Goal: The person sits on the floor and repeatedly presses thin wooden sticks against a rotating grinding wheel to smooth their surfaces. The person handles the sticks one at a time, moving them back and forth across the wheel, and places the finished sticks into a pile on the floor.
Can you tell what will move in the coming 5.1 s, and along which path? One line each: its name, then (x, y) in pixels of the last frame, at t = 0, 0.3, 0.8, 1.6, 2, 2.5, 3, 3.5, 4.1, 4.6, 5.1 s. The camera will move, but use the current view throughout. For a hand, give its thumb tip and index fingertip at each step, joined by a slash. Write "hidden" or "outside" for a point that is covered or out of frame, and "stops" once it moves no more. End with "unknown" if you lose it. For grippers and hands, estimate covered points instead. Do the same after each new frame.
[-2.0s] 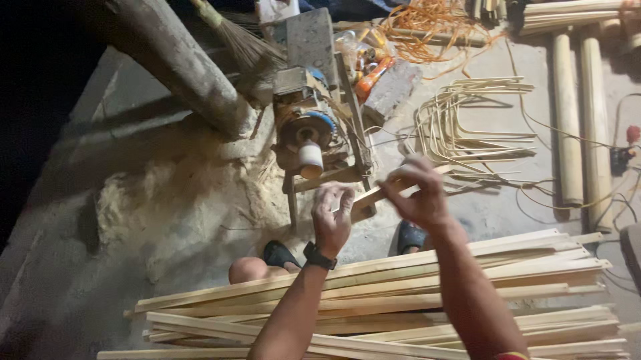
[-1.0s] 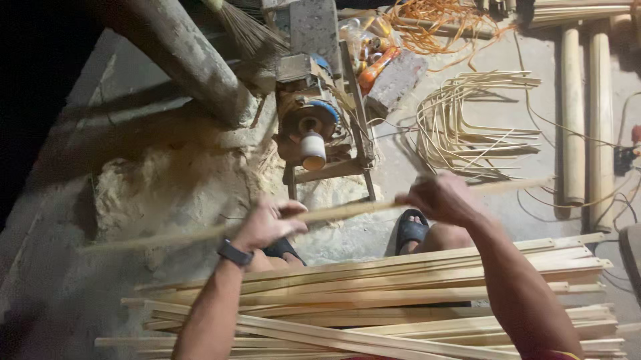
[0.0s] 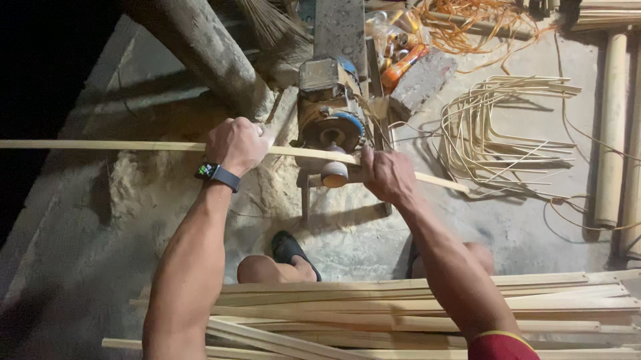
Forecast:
thin bamboo strip: (200, 147) (200, 142) (199, 140) (221, 173) (239, 191) (312, 172) (326, 194) (313, 193) (273, 189) (303, 169) (295, 149)
left hand: (274, 128)/(261, 138) (273, 125)/(264, 136) (280, 126)/(274, 135) (291, 143)/(282, 163) (293, 153)/(290, 172) (307, 170)/(307, 176) (324, 200)/(321, 189) (309, 194)/(321, 208) (233, 162)/(236, 160) (286, 137)/(270, 152) (278, 130)/(269, 145)
right hand: (365, 149)/(374, 177) (364, 151)/(367, 177) (358, 164)/(350, 185) (354, 168)/(341, 188) (358, 167)/(344, 188) (357, 165)/(344, 186) (367, 181)/(358, 206) (380, 167)/(374, 181) (384, 190)/(385, 184) (390, 160)/(397, 178) (368, 145)/(380, 175)

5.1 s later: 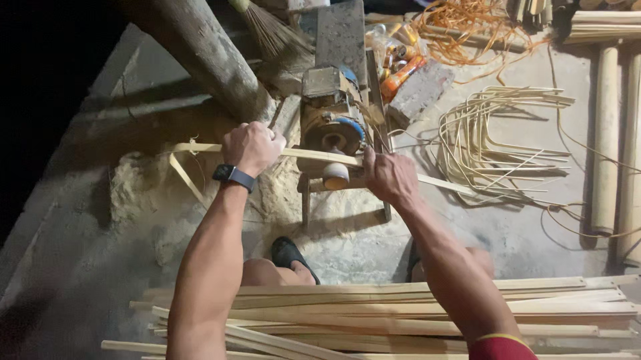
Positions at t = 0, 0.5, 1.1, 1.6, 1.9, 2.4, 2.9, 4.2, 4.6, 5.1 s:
thin bamboo strip: (295, 153) (296, 151) (305, 157) (303, 163) (304, 168) (313, 173) (320, 194) hidden hidden hidden
thin bamboo strip: hidden hidden hidden hidden hidden hidden hidden (363, 304) (344, 250) (218, 152)
left hand: (279, 134)/(269, 149) (281, 131)/(275, 139) (293, 132)/(285, 142) (294, 146)/(288, 167) (295, 155)/(292, 171) (305, 169)/(311, 179) (316, 192)/(321, 193) (345, 303)/(343, 300) (324, 248)/(327, 252) (294, 133)/(281, 142)
right hand: (366, 149)/(378, 178) (367, 156)/(367, 177) (346, 179)/(330, 184) (348, 174)/(334, 185) (354, 170)/(340, 187) (355, 168)/(337, 182) (364, 180)/(353, 205) (438, 234)/(440, 228) (436, 236)/(445, 244) (383, 145)/(398, 167)

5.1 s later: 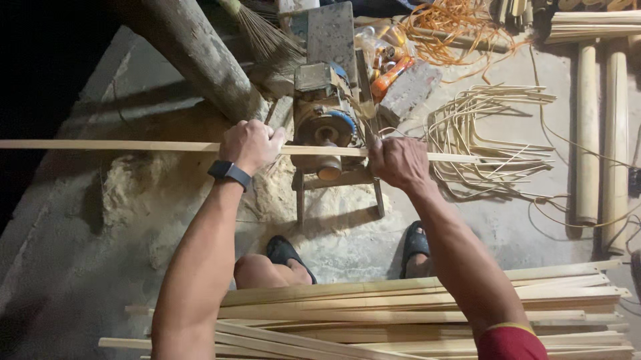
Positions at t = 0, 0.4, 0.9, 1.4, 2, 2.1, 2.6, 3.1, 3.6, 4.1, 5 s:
thin bamboo strip: (212, 147) (211, 145) (211, 154) (217, 155) (251, 193) (258, 202) (312, 194) (307, 191) (268, 177) (293, 150) (293, 154)
left hand: (286, 128)/(274, 137) (273, 125)/(265, 134) (278, 130)/(274, 143) (289, 132)/(283, 140) (295, 149)/(291, 169) (297, 154)/(296, 172) (305, 179)/(312, 194) (298, 173)/(309, 186) (203, 166)/(210, 158) (285, 125)/(270, 144) (282, 133)/(275, 144)
right hand: (372, 138)/(387, 160) (376, 145)/(381, 166) (372, 165)/(369, 183) (337, 183)/(333, 193) (337, 182)/(330, 190) (340, 180)/(331, 187) (353, 188)/(345, 208) (357, 169)/(350, 199) (369, 202)/(377, 192) (375, 146)/(385, 162) (364, 164)/(361, 182)

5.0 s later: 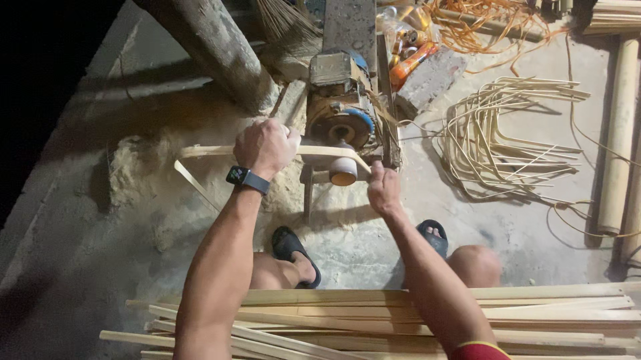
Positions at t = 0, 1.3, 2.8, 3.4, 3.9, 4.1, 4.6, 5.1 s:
thin bamboo strip: (303, 150) (320, 167) hidden hidden hidden hidden hidden hidden
thin bamboo strip: hidden hidden (367, 289) (317, 178) (224, 143) (220, 142) (223, 144) (229, 151)
left hand: (294, 129)/(286, 139) (316, 157)/(323, 170) (343, 298)/(340, 291) (309, 165)/(293, 174) (297, 128)/(286, 141) (291, 127)/(283, 138) (301, 128)/(295, 138) (311, 132)/(305, 142)
right hand: (376, 163)/(371, 181) (352, 176)/(340, 185) (436, 249)/(434, 236) (425, 165)/(423, 179) (378, 140)/(387, 164) (373, 144)/(384, 172) (378, 157)/(372, 175) (356, 173)/(341, 173)

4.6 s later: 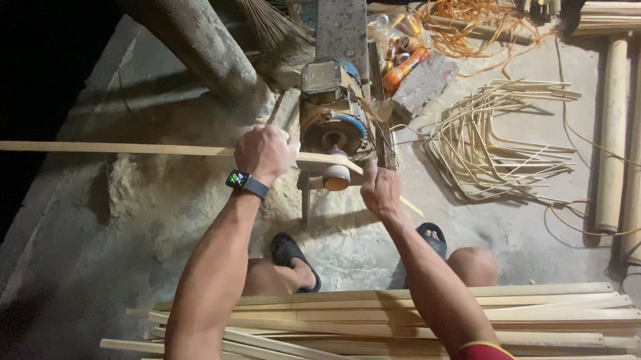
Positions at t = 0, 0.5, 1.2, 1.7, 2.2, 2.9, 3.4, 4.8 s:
thin bamboo strip: (218, 151) (225, 158) (313, 170) (322, 193) (272, 203) (311, 160) (302, 155) (312, 169)
left hand: (293, 133)/(288, 143) (304, 137)/(298, 147) (310, 158)/(312, 166) (316, 184)/(326, 197) (244, 175)/(260, 194) (303, 133)/(287, 151) (290, 133)/(280, 148) (306, 147)/(301, 164)
right hand: (371, 160)/(366, 177) (351, 176)/(336, 177) (355, 172)/(338, 180) (367, 183)/(357, 209) (450, 164)/(469, 140) (382, 162)/(388, 170) (377, 154)/(380, 174) (343, 184)/(332, 185)

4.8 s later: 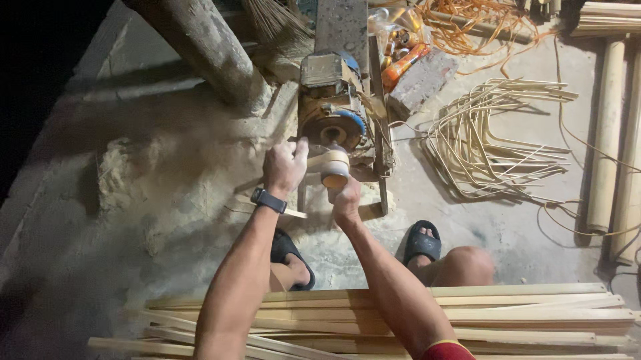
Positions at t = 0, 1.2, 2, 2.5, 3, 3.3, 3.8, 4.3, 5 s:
thin bamboo strip: (311, 162) (381, 207) hidden hidden hidden hidden hidden hidden hidden
thin bamboo strip: hidden hidden (370, 286) (365, 249) (343, 219) (256, 166) (213, 138) (218, 139) (234, 156)
left hand: (305, 140)/(300, 157) (364, 186)/(365, 198) (362, 284)/(362, 280) (357, 253)/(356, 247) (311, 215)/(306, 212) (293, 143)/(271, 162) (293, 120)/(282, 137) (297, 118)/(290, 130) (311, 126)/(303, 145)
right hand: (342, 178)/(330, 179) (410, 204)/(418, 195) (459, 239)/(459, 240) (445, 232)/(449, 227) (433, 206)/(440, 195) (421, 149)/(426, 174) (385, 147)/(394, 169) (384, 159)/(380, 179) (360, 171)/(351, 186)

